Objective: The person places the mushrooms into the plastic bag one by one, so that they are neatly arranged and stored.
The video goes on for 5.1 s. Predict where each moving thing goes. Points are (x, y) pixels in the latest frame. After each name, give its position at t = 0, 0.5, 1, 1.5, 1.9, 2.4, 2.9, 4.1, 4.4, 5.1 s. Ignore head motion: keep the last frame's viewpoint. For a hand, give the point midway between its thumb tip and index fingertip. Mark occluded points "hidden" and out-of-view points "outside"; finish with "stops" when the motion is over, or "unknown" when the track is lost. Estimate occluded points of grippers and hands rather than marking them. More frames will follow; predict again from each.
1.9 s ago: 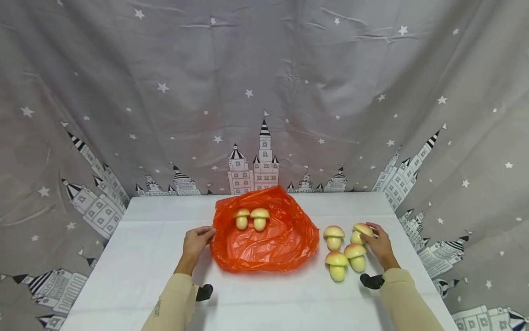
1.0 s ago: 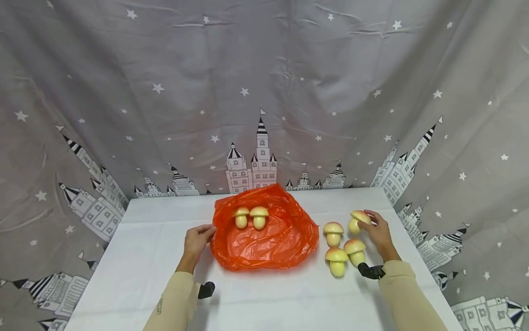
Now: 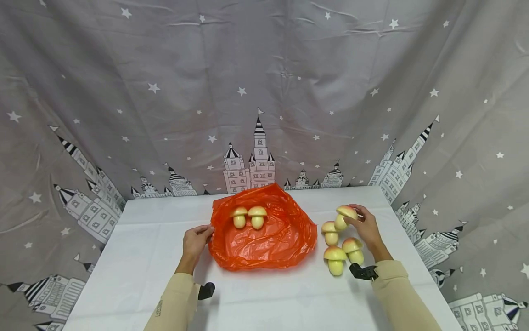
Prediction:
yellow toy mushroom: (345, 216) (334, 214) (320, 214) (310, 213) (298, 213) (287, 210) (277, 213) stops
right hand: (337, 210) (325, 209) (312, 208) (302, 207) (291, 207) (281, 204) (271, 207) (268, 208) (267, 208) (264, 208)

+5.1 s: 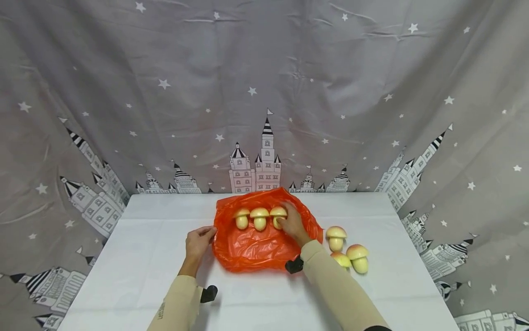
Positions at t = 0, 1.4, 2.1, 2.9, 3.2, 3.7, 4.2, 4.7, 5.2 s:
yellow toy mushroom: (336, 238) (336, 238) (336, 238) (336, 238) (338, 240) (339, 239) (337, 232) (335, 224) (333, 218)
right hand: (269, 210) (301, 211) (321, 218) (319, 225) (320, 228) (324, 231) (324, 223) (323, 216) (320, 210)

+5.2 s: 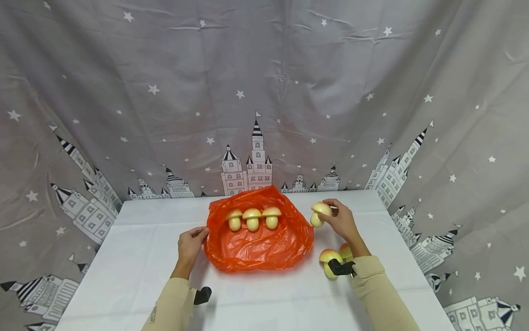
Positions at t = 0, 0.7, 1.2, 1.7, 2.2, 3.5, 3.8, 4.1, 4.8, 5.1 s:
yellow toy mushroom: (320, 213) (304, 214) (291, 217) (279, 223) (268, 225) (244, 235) (240, 238) (239, 241) (234, 244) (234, 244)
right hand: (311, 208) (294, 208) (282, 211) (270, 216) (258, 218) (234, 229) (230, 232) (229, 236) (226, 236) (230, 233)

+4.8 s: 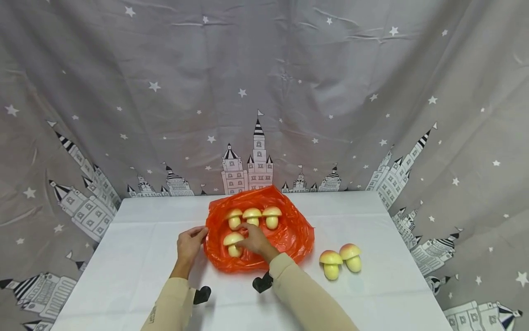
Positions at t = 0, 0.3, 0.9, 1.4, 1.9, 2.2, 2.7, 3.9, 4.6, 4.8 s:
right hand: (226, 236) (230, 233) (249, 223) (267, 217) (286, 217) (296, 220) (318, 224) (331, 243) (333, 247) (334, 248)

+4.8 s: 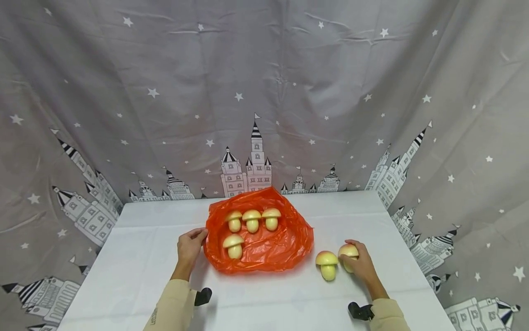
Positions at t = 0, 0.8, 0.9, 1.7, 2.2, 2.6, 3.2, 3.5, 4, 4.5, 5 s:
yellow toy mushroom: (349, 257) (349, 246) (348, 244) (331, 230) (318, 228) (306, 227) (292, 226) (285, 226) (272, 231) (262, 235) (257, 238)
right hand: (334, 247) (336, 236) (336, 235) (319, 222) (308, 220) (297, 219) (282, 219) (276, 219) (262, 223) (251, 227) (246, 232)

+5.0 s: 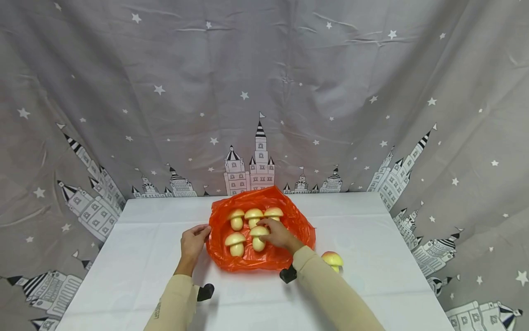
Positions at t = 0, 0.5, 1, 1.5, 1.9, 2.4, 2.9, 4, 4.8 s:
yellow toy mushroom: (333, 262) (333, 262) (333, 262) (333, 262) (333, 262) (333, 262) (333, 262) (332, 263) (327, 243)
right hand: (248, 231) (246, 234) (250, 232) (272, 227) (288, 224) (304, 230) (310, 245) (315, 254) (312, 234)

